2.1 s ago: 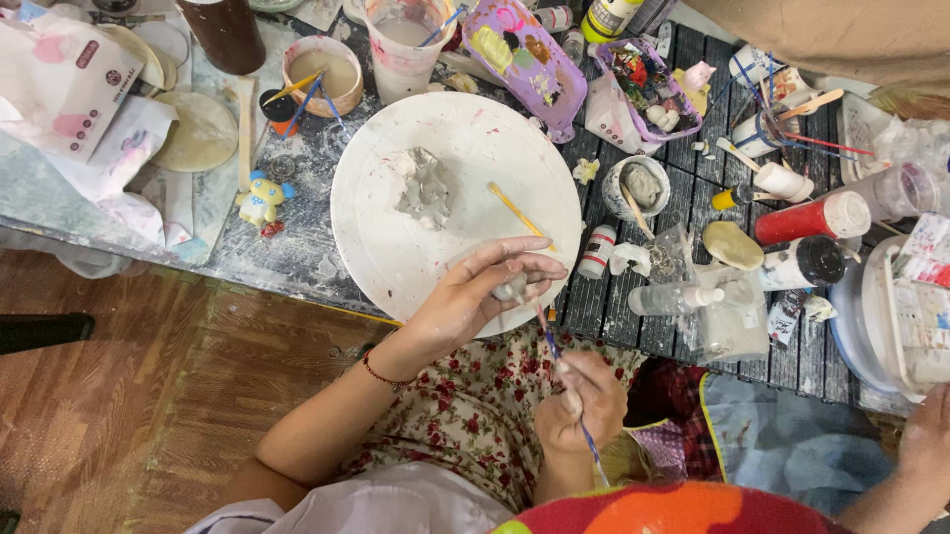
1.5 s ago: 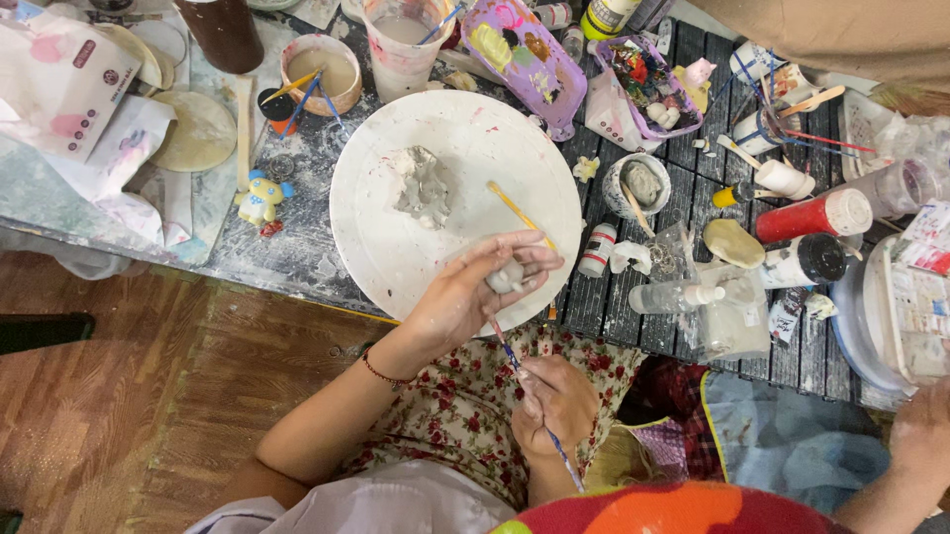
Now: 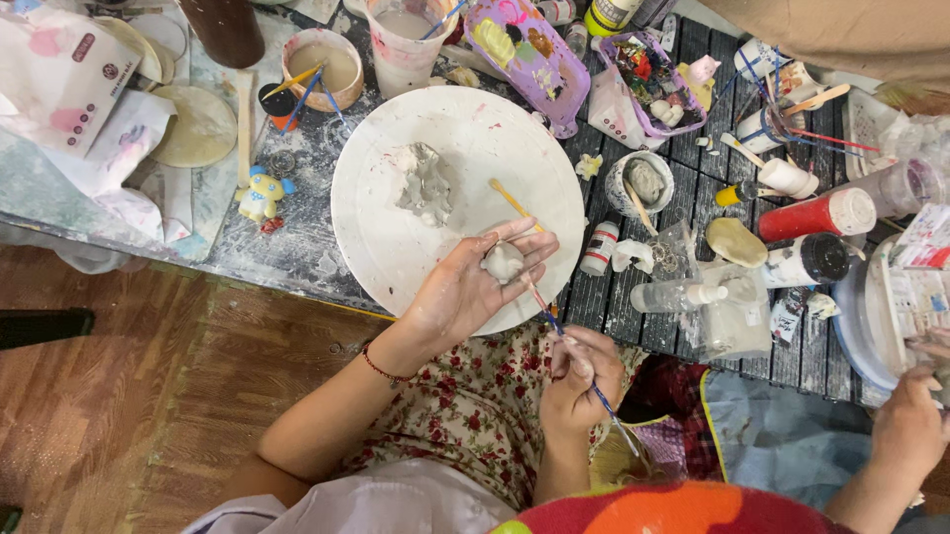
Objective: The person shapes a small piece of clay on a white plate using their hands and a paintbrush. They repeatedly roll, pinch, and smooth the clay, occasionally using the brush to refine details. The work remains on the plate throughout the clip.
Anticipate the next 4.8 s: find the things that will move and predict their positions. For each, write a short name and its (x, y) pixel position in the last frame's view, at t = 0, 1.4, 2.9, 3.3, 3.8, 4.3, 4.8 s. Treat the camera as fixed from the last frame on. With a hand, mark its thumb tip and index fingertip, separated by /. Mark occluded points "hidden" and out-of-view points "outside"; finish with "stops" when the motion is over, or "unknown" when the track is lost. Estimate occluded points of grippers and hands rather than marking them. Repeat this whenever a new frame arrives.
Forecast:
small grey clay piece: (503, 263) (503, 260) (505, 260) (507, 276) (511, 290) (514, 294) (516, 304)
blue-handled paintbrush: (585, 371) (525, 362) (579, 366) (606, 386) (604, 350) (621, 366) (627, 368)
left hand: (490, 234)/(532, 224) (491, 234)/(526, 219) (484, 227)/(530, 218) (496, 239)/(547, 229) (506, 251)/(559, 251) (516, 256)/(568, 260) (521, 270)/(571, 271)
right hand: outside/(947, 361) outside/(928, 388) (700, 380)/(689, 356) (641, 404)/(629, 380) (618, 357)/(608, 341) (648, 372)/(631, 356) (649, 371)/(629, 353)

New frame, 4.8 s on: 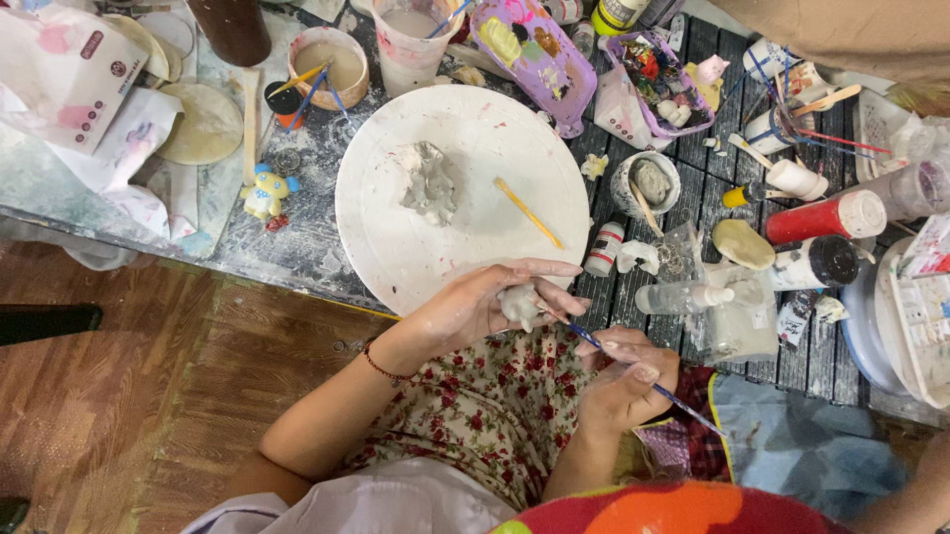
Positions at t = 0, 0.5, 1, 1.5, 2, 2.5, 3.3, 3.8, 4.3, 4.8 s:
blue-handled paintbrush: (631, 369) (631, 380) (629, 382) (608, 388) (562, 398) (610, 307) (630, 258) (650, 248) (632, 237) (626, 248)
left hand: (525, 270)/(575, 271) (528, 274)/(575, 268) (527, 269)/(575, 268) (521, 260)/(570, 262) (520, 262)/(567, 265) (508, 250)/(572, 262) stops
right hand: (652, 373)/(633, 355) (651, 384)/(630, 362) (638, 390)/(622, 365) (617, 400)/(607, 367) (560, 406)/(557, 377) (631, 282)/(602, 298) (615, 228)/(596, 256) (626, 215)/(604, 243) (593, 206)/(582, 232) (617, 216)/(594, 245)

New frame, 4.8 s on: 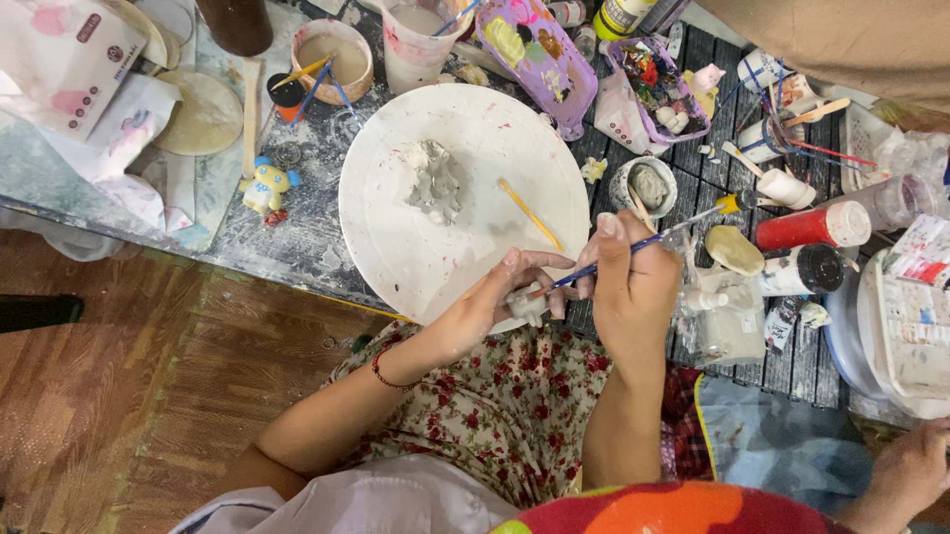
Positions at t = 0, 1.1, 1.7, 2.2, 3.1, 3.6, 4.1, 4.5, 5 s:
small grey clay piece: (525, 301) (511, 284) (503, 268) (500, 266) (521, 280) (529, 292) (543, 280) (540, 283) (531, 285)
blue-handled paintbrush: (626, 251) (642, 366) (565, 383) (543, 374) (595, 309) (569, 299) (584, 299) (574, 295) (565, 291)
left hand: (510, 249)/(568, 266) (500, 233)/(557, 241) (484, 224)/(542, 224) (479, 221)/(542, 217) (488, 233)/(529, 206) (498, 241)/(540, 226) (495, 243)/(529, 220) (478, 256)/(496, 210) (483, 270)/(506, 221)
right hand: (619, 219)/(595, 248) (654, 374)/(626, 340) (556, 380)/(552, 350) (555, 387)/(540, 358) (519, 311)/(578, 313) (503, 306)/(555, 310) (516, 290)/(564, 299) (506, 290)/(552, 302) (496, 297)/(542, 295)

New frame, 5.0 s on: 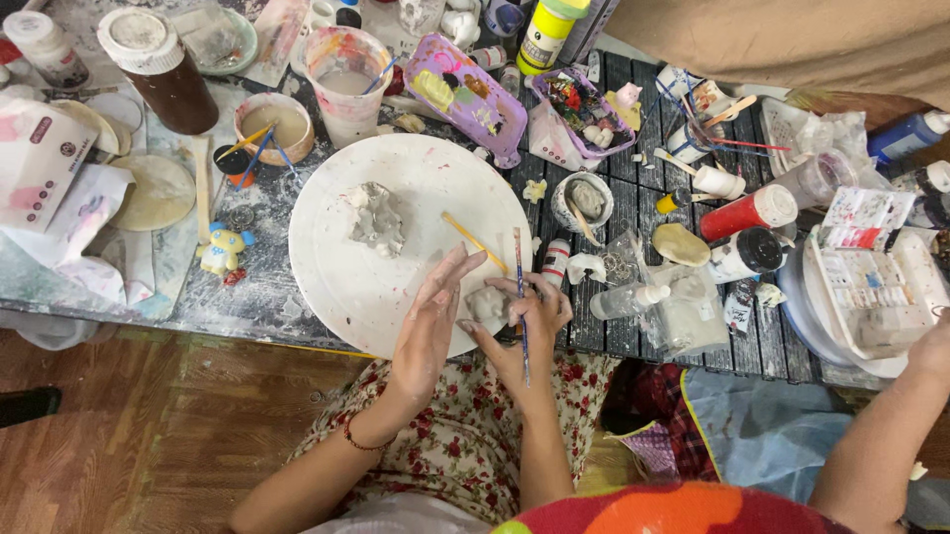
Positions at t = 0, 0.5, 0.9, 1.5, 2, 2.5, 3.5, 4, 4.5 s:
small grey clay piece: (487, 306) (478, 307) (478, 307) (478, 307) (478, 307) (478, 307) (478, 307) (478, 307) (426, 326)
blue-handled paintbrush: (522, 307) (570, 301) (527, 235) (486, 289) stops
left hand: (443, 299)/(461, 250) (447, 285)/(463, 248) (453, 303)/(474, 255) (464, 305)/(481, 261) (451, 296)/(460, 252) (430, 315)/(455, 261) (413, 346)/(424, 279) (422, 357)/(428, 300) (417, 335)/(414, 311)
right hand: (465, 324)/(507, 314) (563, 301)/(557, 289) (546, 253)/(526, 250) (528, 247)/(505, 236) (514, 281)/(515, 259) (489, 344)/(488, 298) (441, 366)/(460, 329) (438, 363)/(461, 319) (440, 331)/(442, 312)

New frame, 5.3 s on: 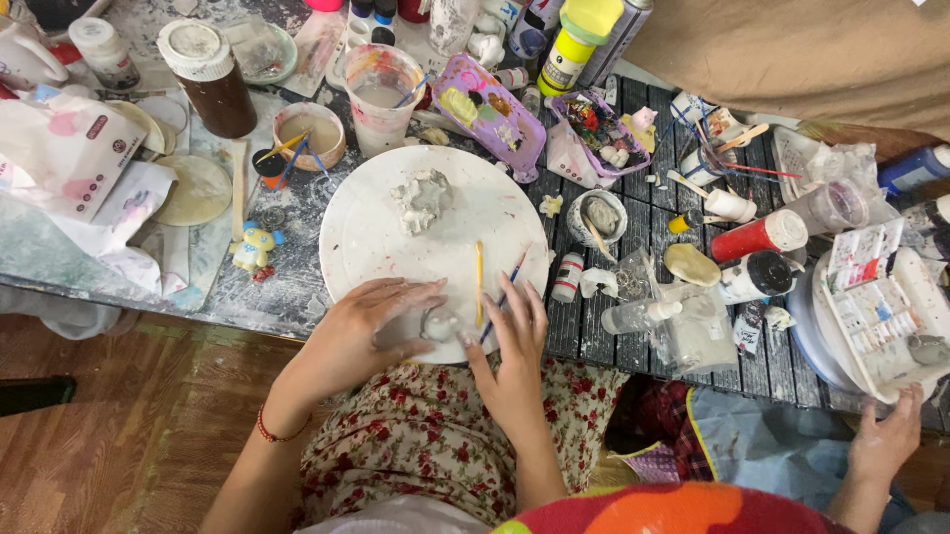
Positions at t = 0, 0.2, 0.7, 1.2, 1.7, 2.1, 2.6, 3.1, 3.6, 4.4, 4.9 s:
small grey clay piece: (439, 323) (443, 323) (445, 300) (450, 304) (451, 304) (450, 304) (452, 304) (456, 305) stops
blue-handled paintbrush: (502, 297) (502, 297) (524, 292) (556, 332) (585, 366) (520, 379) (509, 400) (514, 402) (559, 350) (557, 320) (546, 273)
left hand: (429, 354)/(442, 288) (438, 343)/(446, 297) (448, 321)/(441, 271) (457, 332)/(444, 265) (449, 331)/(439, 268) (447, 328)/(437, 268) (448, 329)/(438, 276) (455, 338)/(442, 278) (465, 335)/(452, 278) (481, 342)/(450, 274) (467, 330)/(458, 252)
right hand: (468, 334)/(484, 296) (491, 332)/(504, 291) (509, 320)/(528, 285) (565, 328)/(554, 307) (589, 371)/(574, 358) (522, 385)/(522, 368) (509, 398)/(511, 377) (518, 404)/(516, 386) (567, 357)/(560, 340) (559, 321)/(554, 306) (544, 275)/(533, 265)

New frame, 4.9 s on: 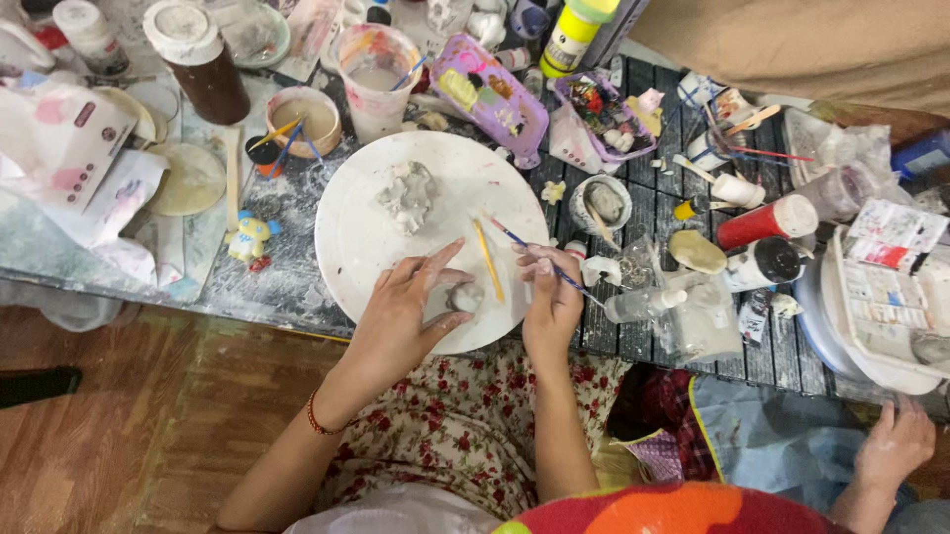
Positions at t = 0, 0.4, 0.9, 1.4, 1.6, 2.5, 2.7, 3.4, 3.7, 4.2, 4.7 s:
blue-handled paintbrush: (548, 263) (540, 264) (541, 267) (536, 268) (536, 271) (479, 281) stops
left hand: (468, 320)/(458, 241) (481, 322)/(462, 239) (476, 313)/(463, 247) (474, 313)/(458, 235) (472, 312)/(461, 239) (462, 301)/(460, 257) (463, 300)/(459, 258) (437, 277)/(434, 240) (420, 254)/(415, 221) (415, 240)/(403, 210) (439, 245)/(426, 206)
right hand: (546, 263)/(535, 254) (533, 267)/(522, 253) (532, 273)/(522, 256) (531, 273)/(523, 259) (537, 278)/(528, 262) (532, 293)/(512, 255) (525, 270)/(506, 238) (415, 190)/(407, 169) (420, 189)/(417, 173) (429, 183)/(435, 174) (474, 204)/(468, 211)

